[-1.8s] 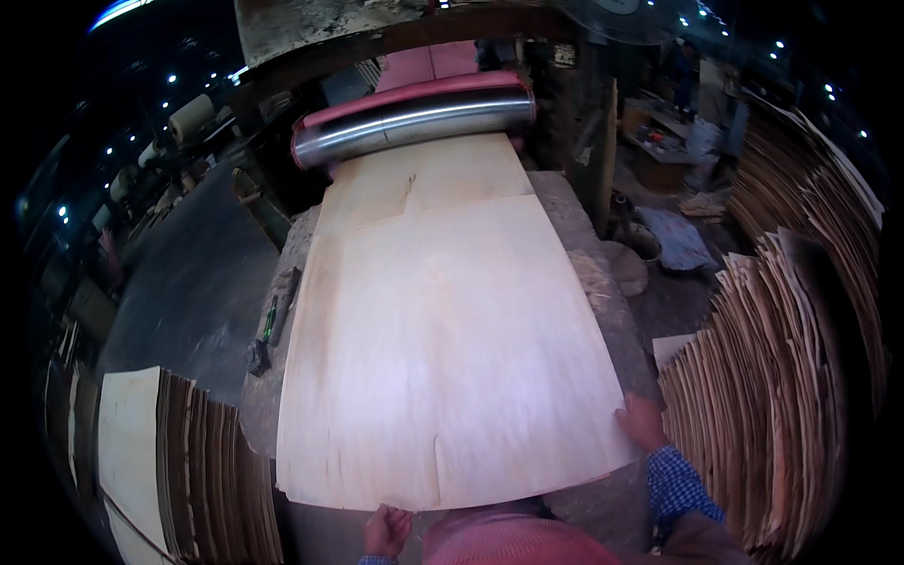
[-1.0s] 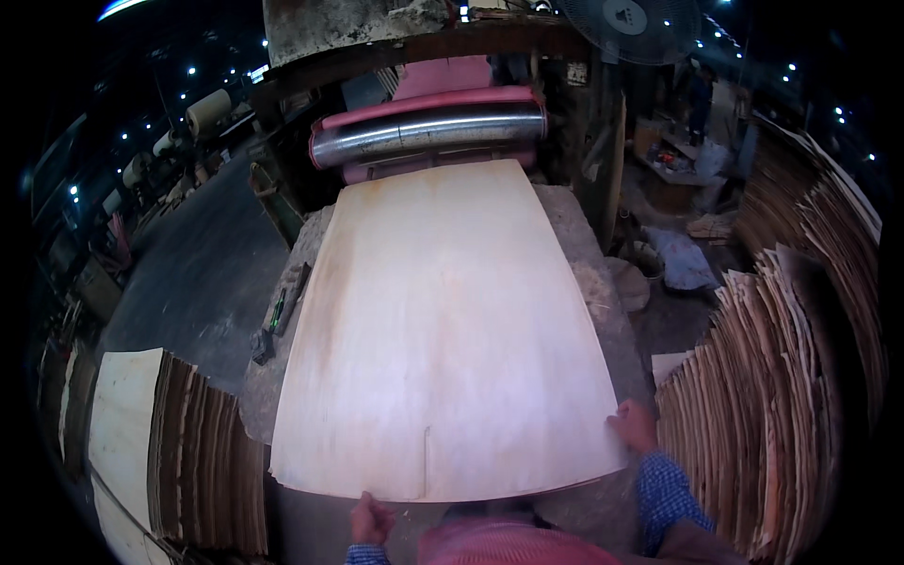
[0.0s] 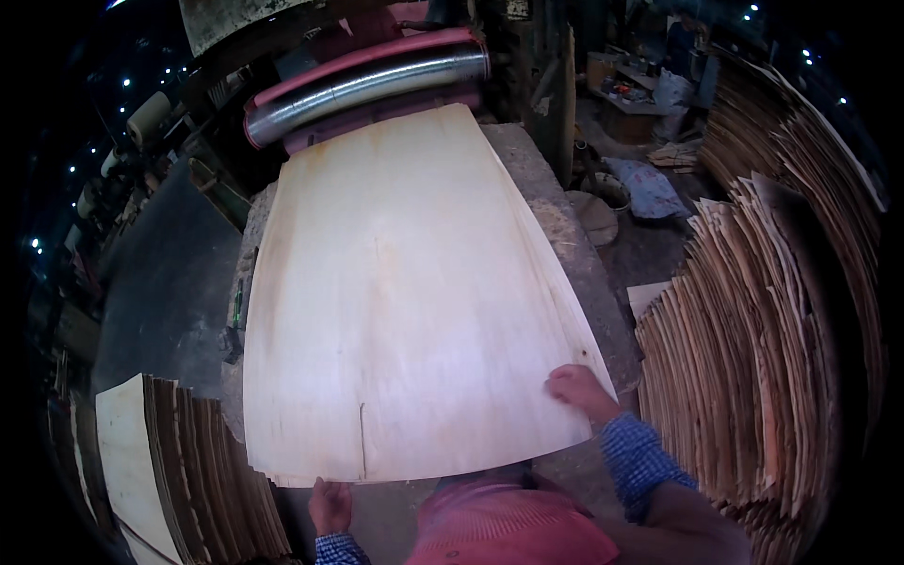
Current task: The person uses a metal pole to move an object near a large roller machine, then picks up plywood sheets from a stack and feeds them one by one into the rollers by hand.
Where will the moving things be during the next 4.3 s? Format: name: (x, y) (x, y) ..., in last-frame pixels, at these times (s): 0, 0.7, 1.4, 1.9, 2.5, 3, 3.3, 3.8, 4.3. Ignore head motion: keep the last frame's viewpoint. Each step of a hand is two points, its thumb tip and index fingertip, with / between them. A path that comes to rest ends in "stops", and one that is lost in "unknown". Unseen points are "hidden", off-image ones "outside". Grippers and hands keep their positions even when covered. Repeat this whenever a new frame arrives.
pale veneer sheet with a split end: (400, 268) (337, 244) (361, 174) (366, 124) (366, 124) hidden hidden hidden hidden
plain pale veneer sheet with a tan streak: hidden hidden (436, 382) (412, 314) (389, 277) (397, 281) (387, 225) (387, 194) (387, 194)
veneer sheet with rows of small dark knots: hidden hidden hidden hidden hidden hidden (431, 426) (430, 354) (403, 305)
left hand: (319, 479)/(330, 470) (340, 486)/(355, 488) (334, 310)/(348, 308) (348, 452)/(371, 451) (314, 447)/(324, 429) (338, 467)/(348, 453) (330, 367)/(339, 357) (338, 315)/(349, 319) (365, 483)/(387, 481)
right hand: (549, 384)/(551, 383) (563, 392)/(550, 383) (573, 406)/(582, 390) (561, 375)/(554, 372) (571, 365)/(556, 355) (600, 345)/(583, 332) (585, 338)/(583, 327) (579, 382)/(585, 375) (562, 343)/(550, 338)

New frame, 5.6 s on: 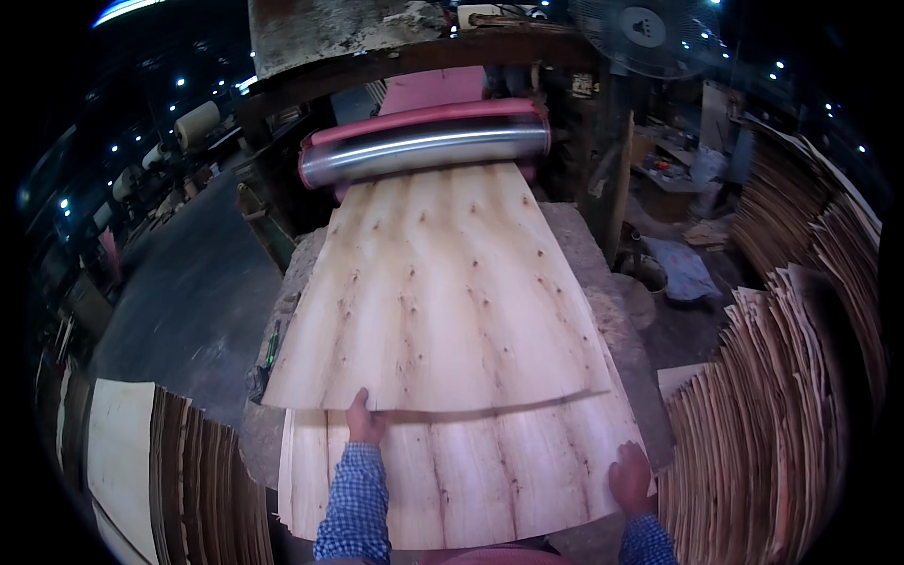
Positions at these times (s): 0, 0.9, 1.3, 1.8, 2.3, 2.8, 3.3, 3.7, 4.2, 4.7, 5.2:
veneer sheet with rows of small dark knots: (435, 275) (436, 235) (436, 235) hidden hidden hidden hidden hidden hidden hidden hidden
veneer sheet with wavy brown stripes: (466, 473) (454, 393) (452, 365) (467, 333) (440, 268) (451, 227) (451, 227) (451, 227) hidden hidden hidden
pale veneer sheet with a brown blotch: hidden hidden hidden (488, 520) (488, 520) (455, 401) (444, 368) (463, 361) (440, 299) (443, 245) (443, 245)
veneer sheet with four large knots and a slit: hidden hidden hidden hidden hidden hidden hidden hidden (467, 487) (467, 487) (453, 380)
left hand: (361, 389)/(367, 382) (403, 544)/(436, 547) (363, 512)/(366, 499) (361, 478)/(367, 464) (369, 363)/(376, 361) (390, 507)/(409, 505) (359, 513)/(370, 498) (362, 526)/(374, 516) (367, 418)/(376, 406) (400, 409)/(412, 409) (408, 543)/(433, 546)
right hand: (617, 463)/(624, 448) (663, 399)/(644, 388) (629, 442)/(619, 435) (643, 393)/(632, 387) (623, 470)/(634, 453) (630, 430)/(620, 423) (631, 439)/(619, 435) (653, 431)/(635, 425) (618, 451)/(621, 438) (635, 455)/(643, 443) (647, 402)/(632, 398)

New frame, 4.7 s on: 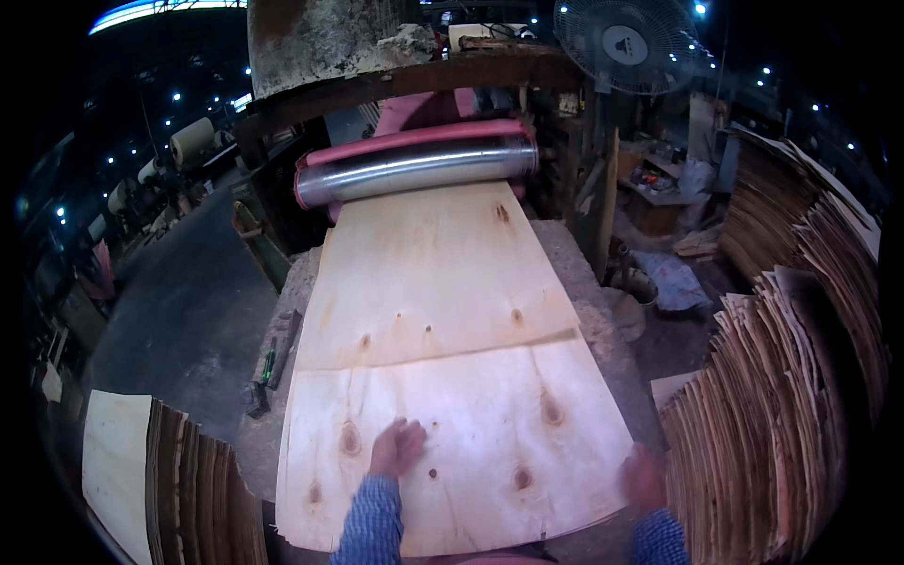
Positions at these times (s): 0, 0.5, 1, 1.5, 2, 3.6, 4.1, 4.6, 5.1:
veneer sheet with four large knots and a slit: (449, 438) (447, 393) (443, 371) (432, 336) (430, 282) hidden hidden hidden hidden
veneer sheet with three brown knots: hidden hidden hidden (461, 519) (461, 519) (443, 349) (425, 285) (440, 205) (440, 205)
veneer sheet with a teardrop knot: hidden hidden hidden hidden hidden (491, 529) (491, 529) (445, 409) (438, 375)
left hand: (396, 422)/(408, 423) (405, 554)/(430, 557) (380, 534)/(388, 522) (376, 471)/(385, 460) (392, 391)/(404, 394) (393, 509)/(406, 513) (397, 381)/(410, 384) (387, 535)/(410, 535) (373, 525)/(386, 514)
right hand: (631, 463)/(638, 451) (637, 408)/(623, 406) (632, 443)/(619, 438) (638, 418)/(622, 417) (626, 473)/(632, 461) (632, 417)/(623, 410) (611, 482)/(620, 463) (605, 446)/(595, 438) (615, 443)/(604, 436)

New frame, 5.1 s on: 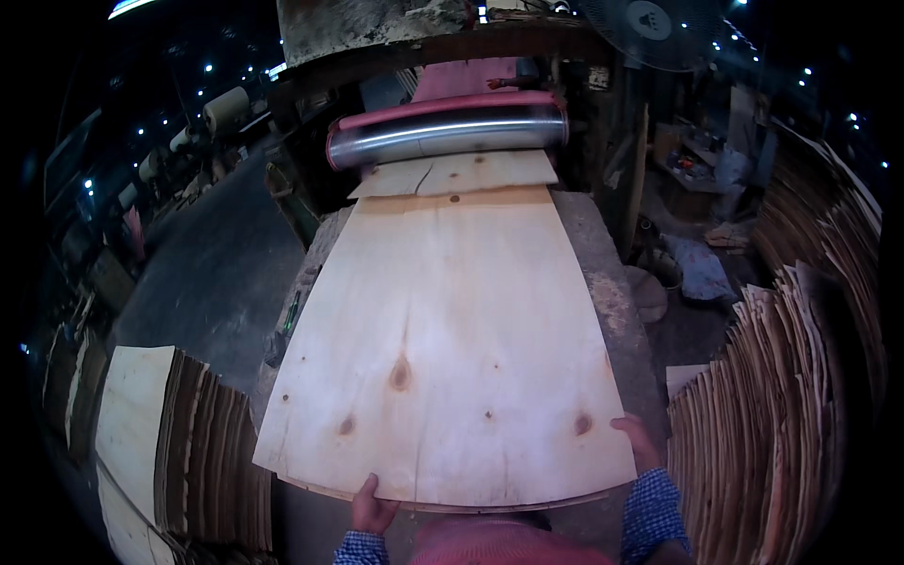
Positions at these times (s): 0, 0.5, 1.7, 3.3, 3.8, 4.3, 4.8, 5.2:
veneer sheet with a teardrop knot: (449, 332) (465, 335) (458, 216) hidden hidden hidden hidden hidden
pale veneer sheet with a grey smudge: hidden hidden (457, 369) (408, 310) (409, 316) (351, 334) stops
left hand: (371, 476)/(386, 467) (372, 501)/(385, 489) (396, 466)/(412, 466) (373, 495)/(404, 495) (366, 490)/(388, 490) outside/(387, 564) outside outside
right hand: (617, 422)/(608, 414) (638, 426)/(625, 414) (621, 424)/(619, 421) (603, 436)/(625, 427) (654, 366)/(677, 320) (610, 489)/(660, 432) unknown

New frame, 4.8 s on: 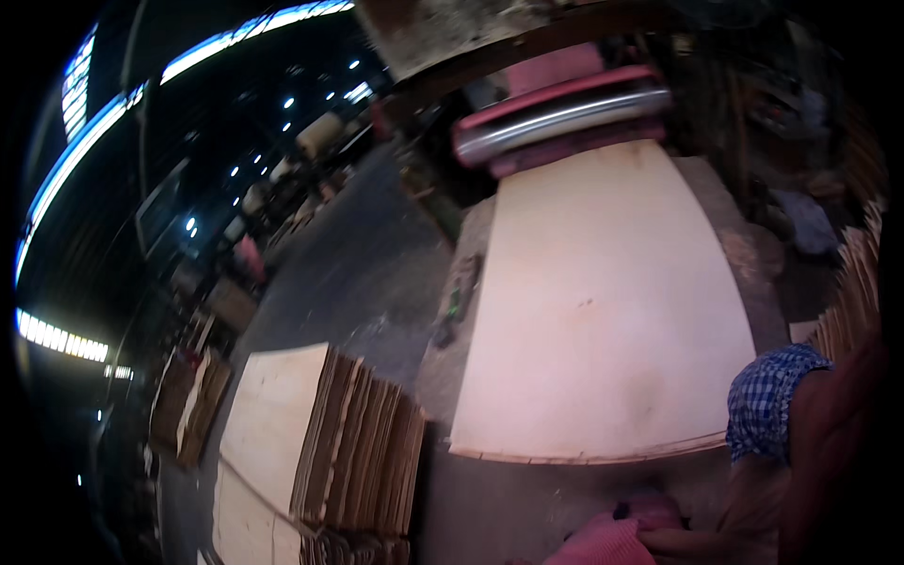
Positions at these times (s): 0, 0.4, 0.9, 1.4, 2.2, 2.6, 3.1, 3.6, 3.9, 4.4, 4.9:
veneer sheets with scattered ring knots: (275, 417) (275, 417) (275, 417) (275, 417) (275, 417) (288, 450) (268, 425) (268, 425) (269, 421) (270, 434) (272, 484)
left hand: (507, 562)/outside outside outside outside (310, 542)/(320, 534) (320, 544)/(341, 540) (304, 551)/(320, 549) (284, 537)/(297, 531) (286, 531)/(299, 529) (294, 537)/(289, 537) outside

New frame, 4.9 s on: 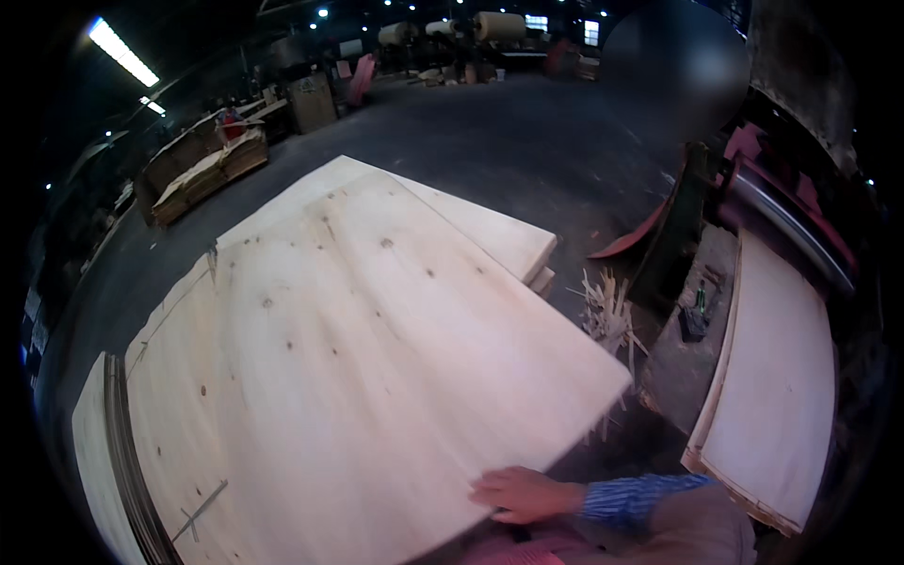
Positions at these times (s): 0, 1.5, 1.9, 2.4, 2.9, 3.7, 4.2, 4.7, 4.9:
veneer sheets with scattered ring knots: (388, 353) (368, 382) (409, 419) (455, 503) (618, 481) (741, 358) (732, 354) (733, 347) (736, 344)
left hand: outside (299, 558)/(298, 562) outside outside outside (590, 356)/(575, 347) (588, 354)/(567, 342) (539, 434)/(530, 438) (563, 438)/(561, 443)
right hand: (495, 504)/(477, 483) (550, 351)/(556, 339) (623, 426)/(616, 415) (662, 503)/(655, 488) (743, 520)/(737, 503) (798, 454)/(795, 450) (781, 457)/(777, 459) (756, 479)/(769, 479) (764, 475)/(777, 477)

